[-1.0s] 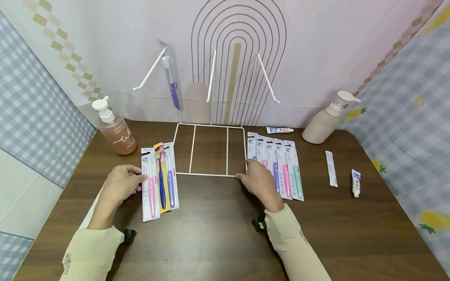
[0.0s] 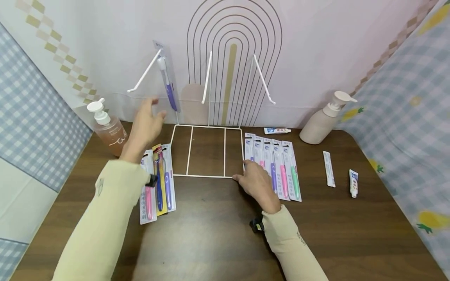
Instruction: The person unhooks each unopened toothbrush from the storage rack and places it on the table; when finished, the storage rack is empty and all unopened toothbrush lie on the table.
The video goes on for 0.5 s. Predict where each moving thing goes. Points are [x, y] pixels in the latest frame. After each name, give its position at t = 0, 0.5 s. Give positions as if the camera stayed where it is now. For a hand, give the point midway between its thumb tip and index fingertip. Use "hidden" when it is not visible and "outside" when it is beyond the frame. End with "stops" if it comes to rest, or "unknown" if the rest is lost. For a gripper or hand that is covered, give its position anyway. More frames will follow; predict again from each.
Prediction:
left hand: [163, 105] [169, 84]

